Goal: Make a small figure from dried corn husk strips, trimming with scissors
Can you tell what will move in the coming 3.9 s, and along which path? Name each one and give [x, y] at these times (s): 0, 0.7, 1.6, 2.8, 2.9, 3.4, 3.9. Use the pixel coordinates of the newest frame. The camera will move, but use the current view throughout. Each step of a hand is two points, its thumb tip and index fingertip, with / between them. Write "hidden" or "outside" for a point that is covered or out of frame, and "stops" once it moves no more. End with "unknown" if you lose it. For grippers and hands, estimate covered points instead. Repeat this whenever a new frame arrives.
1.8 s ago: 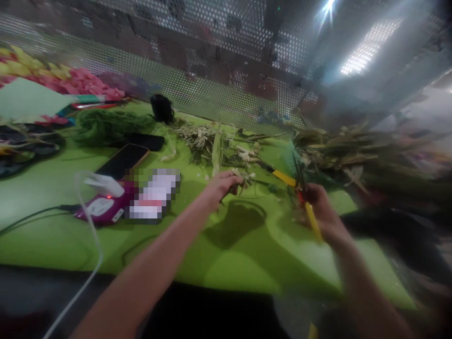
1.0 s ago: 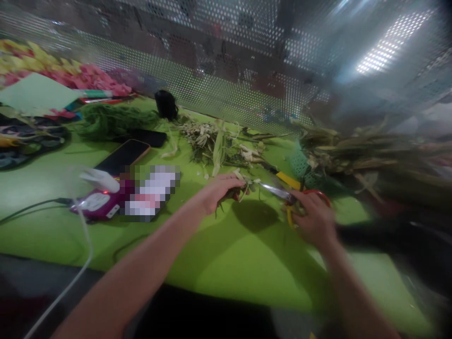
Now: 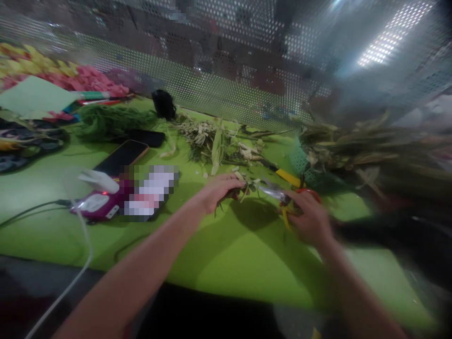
scissors with yellow and red handles: [286, 199] [285, 202] [279, 201] [286, 202] [286, 203] stops
small corn husk figure: [242, 186] [243, 185] [244, 189] [246, 183] [245, 183] [253, 186] [255, 188]
left hand: [245, 184]/[244, 186] [247, 187]/[246, 187] [252, 193]/[250, 193] [247, 186]/[246, 175] [248, 186]/[246, 173] [257, 195]/[248, 182] [255, 193]/[251, 184]
right hand: [282, 208]/[283, 193] [282, 208]/[281, 197] [277, 208]/[280, 197] [277, 207]/[279, 200] [277, 208]/[277, 200] [272, 215]/[270, 206] [276, 214]/[275, 203]

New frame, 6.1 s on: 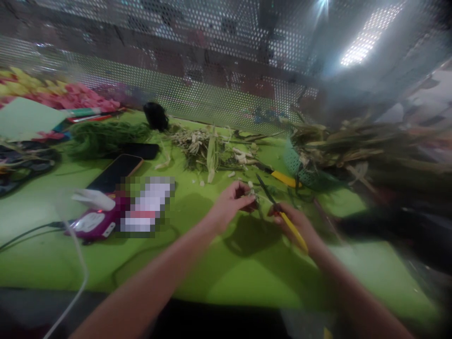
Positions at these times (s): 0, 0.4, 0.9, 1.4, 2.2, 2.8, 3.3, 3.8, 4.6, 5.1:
scissors with yellow and red handles: [279, 210] [284, 207] [281, 213] [281, 214] [286, 202] [291, 201] [292, 201] [285, 208] [277, 218] [283, 210]
small corn husk figure: [253, 196] [246, 189] [250, 192] [250, 193] [259, 203] [270, 204] [269, 202] [246, 196] [247, 203] [250, 195]
left hand: [255, 197]/[250, 194] [249, 192]/[247, 188] [250, 196]/[250, 193] [250, 197]/[249, 195] [257, 209]/[256, 206] [265, 213]/[266, 218] [269, 208]/[268, 204] [247, 195]/[245, 192] [250, 199]/[250, 197] [252, 195]/[249, 189]
right hand: [271, 216]/[272, 218] [281, 218]/[274, 209] [279, 224]/[271, 217] [279, 225]/[272, 220] [274, 212]/[275, 202] [276, 208]/[278, 199] [274, 210]/[279, 199] [279, 222]/[273, 208] [281, 233]/[265, 222] [277, 216]/[271, 215]

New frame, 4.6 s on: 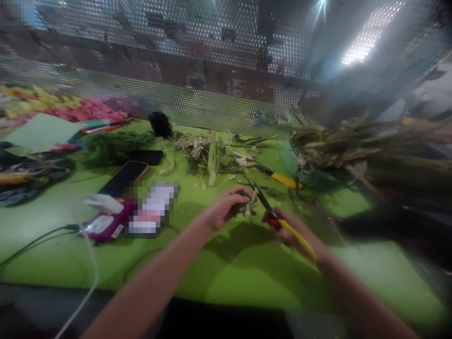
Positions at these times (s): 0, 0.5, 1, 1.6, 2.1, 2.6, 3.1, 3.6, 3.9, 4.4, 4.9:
scissors with yellow and red handles: [275, 218] [282, 210] [278, 219] [272, 226] [272, 228] [273, 229] [278, 221] [282, 191] [280, 184] [275, 192] [273, 201]
small corn husk figure: [246, 204] [249, 196] [237, 180] [242, 188] [244, 191] [245, 193] [240, 183] [260, 192] [255, 197] [260, 208] [244, 188]
left hand: [249, 201]/[249, 198] [251, 196]/[248, 191] [239, 182]/[233, 179] [246, 191]/[242, 187] [247, 194]/[244, 190] [248, 195]/[245, 191] [236, 181]/[238, 180] [251, 193]/[251, 189] [252, 195]/[254, 198] [257, 214]/[255, 212] [247, 191]/[243, 187]
right hand: [279, 232]/[265, 223] [276, 217]/[271, 216] [276, 235]/[271, 221] [273, 246]/[266, 228] [270, 244]/[266, 231] [271, 240]/[267, 233] [275, 229]/[273, 222] [268, 197]/[272, 186] [263, 193]/[270, 178] [264, 204]/[262, 191] [270, 205]/[265, 197]

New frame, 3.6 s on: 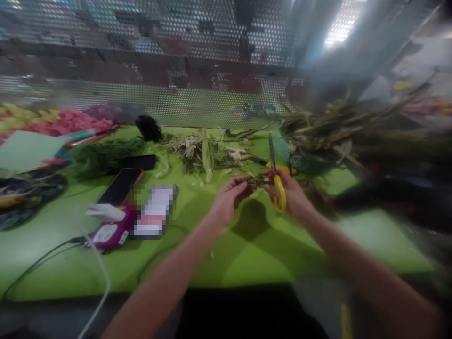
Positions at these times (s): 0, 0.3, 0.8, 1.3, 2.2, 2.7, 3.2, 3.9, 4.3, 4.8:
scissors with yellow and red handles: [276, 177] [273, 170] [271, 179] [270, 188] [279, 199] stops
small corn husk figure: [256, 182] [252, 186] [258, 196] [241, 180] [256, 193] [259, 189] [260, 187] [244, 184] stops
left hand: [247, 183]/[247, 179] [249, 185]/[251, 188] [256, 202]/[254, 201] [244, 182]/[239, 179] [257, 198]/[254, 194] [258, 201]/[254, 200] [256, 195]/[254, 191] [243, 182]/[240, 183] stops
right hand: [264, 185]/[267, 175] [259, 181]/[264, 167] [261, 192]/[258, 180] [268, 192]/[261, 186] [260, 190]/[261, 191] [260, 186]/[266, 187] [262, 182]/[267, 182] [254, 196]/[252, 198] [253, 199]/[253, 201] [252, 202]/[254, 204]

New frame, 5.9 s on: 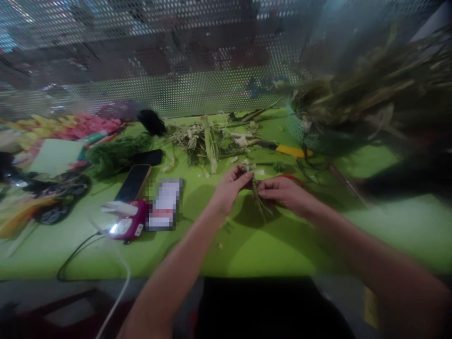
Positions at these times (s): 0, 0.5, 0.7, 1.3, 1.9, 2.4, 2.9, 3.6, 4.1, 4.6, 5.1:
small corn husk figure: [254, 184] [256, 182] [262, 174] [265, 174] [267, 175] [260, 174] [250, 176] [252, 183] stops
left hand: [254, 173]/[249, 172] [257, 177]/[251, 171] [262, 184]/[258, 175] [257, 184]/[254, 183] [257, 184]/[255, 186] [258, 180]/[255, 182] [256, 180]/[254, 184] [254, 184]/[251, 185] [256, 179]/[253, 183] [255, 182]/[252, 185] [253, 184]/[250, 190]
right hand: [257, 196]/[262, 199] [257, 197]/[264, 196] [259, 186]/[265, 188] [261, 181]/[266, 182] [266, 182]/[271, 187] [268, 181]/[269, 184] [260, 184]/[264, 189] [263, 186]/[263, 184] [263, 184]/[262, 183] [265, 184]/[267, 187] [266, 181]/[265, 182]

